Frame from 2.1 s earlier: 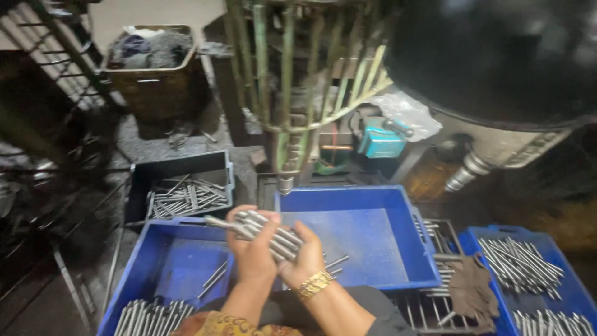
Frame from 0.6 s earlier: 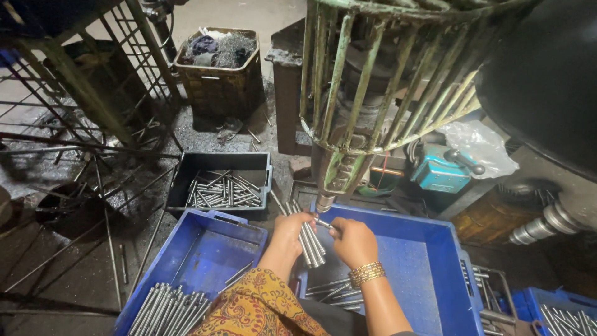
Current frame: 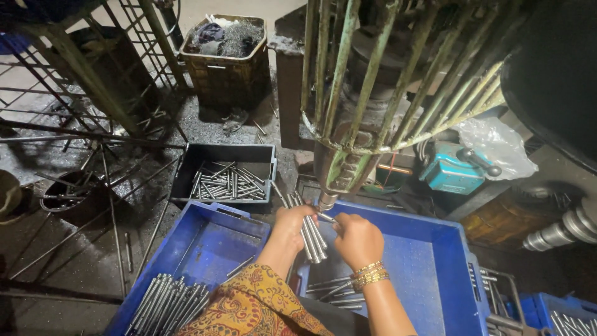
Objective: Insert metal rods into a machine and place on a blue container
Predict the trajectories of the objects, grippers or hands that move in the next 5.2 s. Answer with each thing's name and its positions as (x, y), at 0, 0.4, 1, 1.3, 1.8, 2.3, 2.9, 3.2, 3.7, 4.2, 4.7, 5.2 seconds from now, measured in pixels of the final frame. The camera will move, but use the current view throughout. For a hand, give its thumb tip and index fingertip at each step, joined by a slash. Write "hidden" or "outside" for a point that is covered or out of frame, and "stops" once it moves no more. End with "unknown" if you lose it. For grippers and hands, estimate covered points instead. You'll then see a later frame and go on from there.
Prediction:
steel rod: hidden hidden hidden hidden hidden hidden hidden (315, 216) (321, 219) (322, 218) (328, 215) (325, 219)
left hand: (315, 212)/(295, 211) (318, 213)/(306, 211) (311, 213)/(299, 211) (310, 210)/(298, 209) (308, 210)/(297, 210) (304, 207)/(298, 205) (304, 212)/(296, 208) (326, 217)/(304, 212) (311, 212)/(304, 208) (310, 211)/(303, 207) (318, 206)/(302, 205) (319, 205)/(295, 209)
right hand: (338, 228)/(337, 225) (340, 228)/(339, 224) (327, 231)/(330, 225) (328, 229)/(331, 223) (328, 229)/(325, 224) (326, 225)/(328, 222) (337, 245)/(337, 246) (322, 228)/(316, 221) (327, 226)/(330, 228) (331, 227)/(331, 226) (337, 224)/(336, 223) (326, 226)/(329, 221)

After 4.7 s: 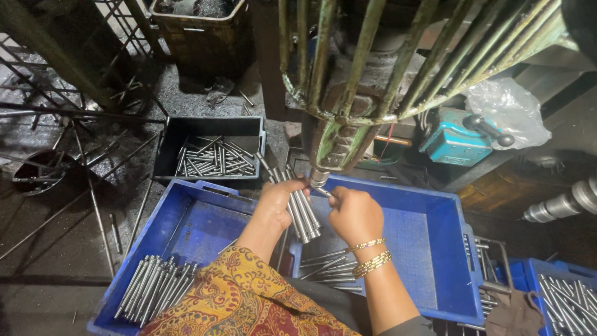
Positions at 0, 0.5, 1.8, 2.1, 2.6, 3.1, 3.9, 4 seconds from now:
left hand: (313, 183)/(295, 182) (314, 182)/(288, 186) (304, 182)/(290, 181) (308, 177)/(289, 178) (301, 188)/(285, 185) (308, 190)/(306, 189) (312, 187)/(304, 184) (311, 188)/(304, 182)
right hand: (333, 201)/(332, 200) (322, 204)/(324, 198) (323, 200)/(328, 197) (325, 199)/(329, 197) (344, 217)/(347, 221) (330, 206)/(324, 199) (330, 202)/(331, 201) (330, 202)/(331, 201)

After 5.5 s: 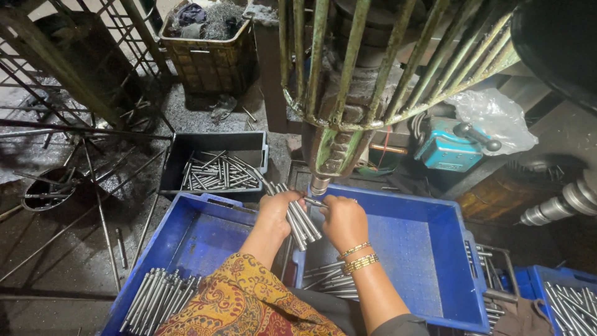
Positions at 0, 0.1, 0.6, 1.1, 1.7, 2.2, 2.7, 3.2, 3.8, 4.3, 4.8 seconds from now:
left hand: (308, 194)/(293, 194) (306, 194)/(292, 193) (302, 195)/(294, 193) (307, 203)/(301, 205) (309, 200)/(304, 203) (311, 200)/(306, 204) (311, 196)/(304, 199) (309, 201)/(301, 202) (308, 192)/(303, 194) (299, 204)/(282, 206) (302, 202)/(303, 204)
right hand: (323, 212)/(326, 208) (322, 213)/(325, 208) (325, 214)/(327, 213) (317, 217)/(311, 213) (323, 215)/(325, 215) (327, 218)/(327, 214) (323, 214)/(323, 207) (325, 217)/(324, 211) (324, 210)/(326, 208) (317, 222)/(317, 221) (319, 218)/(319, 216)

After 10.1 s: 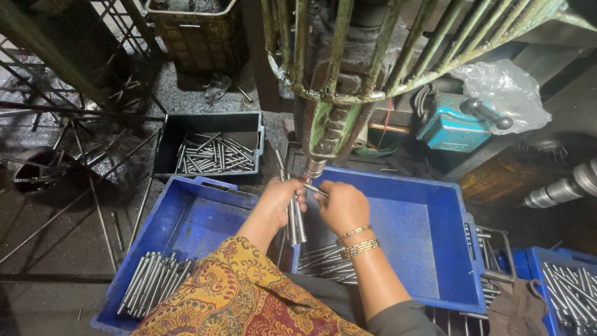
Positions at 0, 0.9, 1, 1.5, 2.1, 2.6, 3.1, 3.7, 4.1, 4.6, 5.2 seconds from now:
bundle of steel rods: (293, 205) (290, 202) (289, 200) (290, 203) (290, 204) (290, 203) (291, 200) (291, 200) (289, 201) (286, 192) (291, 198)
left hand: (307, 182)/(300, 183) (301, 179)/(299, 181) (299, 178)/(298, 179) (300, 180)/(298, 181) (293, 182)/(288, 183) (306, 183)/(304, 183) (306, 175)/(301, 179) (305, 177)/(303, 180) (303, 178)/(304, 181) (298, 168)/(298, 172) (298, 183)/(296, 182)

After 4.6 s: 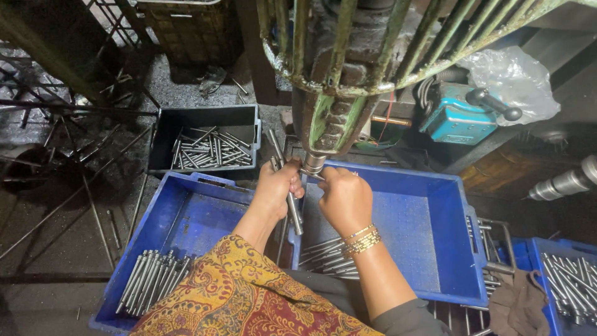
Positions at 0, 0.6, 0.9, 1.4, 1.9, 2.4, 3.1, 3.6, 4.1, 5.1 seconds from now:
bundle of steel rods: (286, 187) (291, 193) (287, 195) (288, 188) (287, 185) (284, 186) (291, 199) stops
steel rod: hidden (311, 183) (314, 184) (319, 181) (322, 178) (314, 180) (330, 219) (342, 248) stops
steel rod: hidden hidden hidden hidden hidden hidden (295, 179) (315, 188) (316, 186) (316, 183)
left hand: (299, 162)/(299, 166) (299, 177)/(297, 177) (305, 172)/(302, 176) (307, 171)/(304, 176) (302, 171)/(303, 174) (298, 168)/(299, 173) (294, 174)/(296, 177) (306, 175)/(305, 180) (306, 172)/(305, 182) (307, 180)/(301, 179)
right hand: (322, 188)/(325, 183) (322, 192)/(315, 186) (321, 191)/(320, 189) (325, 189)/(324, 185) (321, 186)/(325, 181) (320, 190)/(322, 181) (326, 198)/(323, 194) (320, 193)/(321, 199) (322, 189)/(324, 198) (324, 197)/(326, 194)

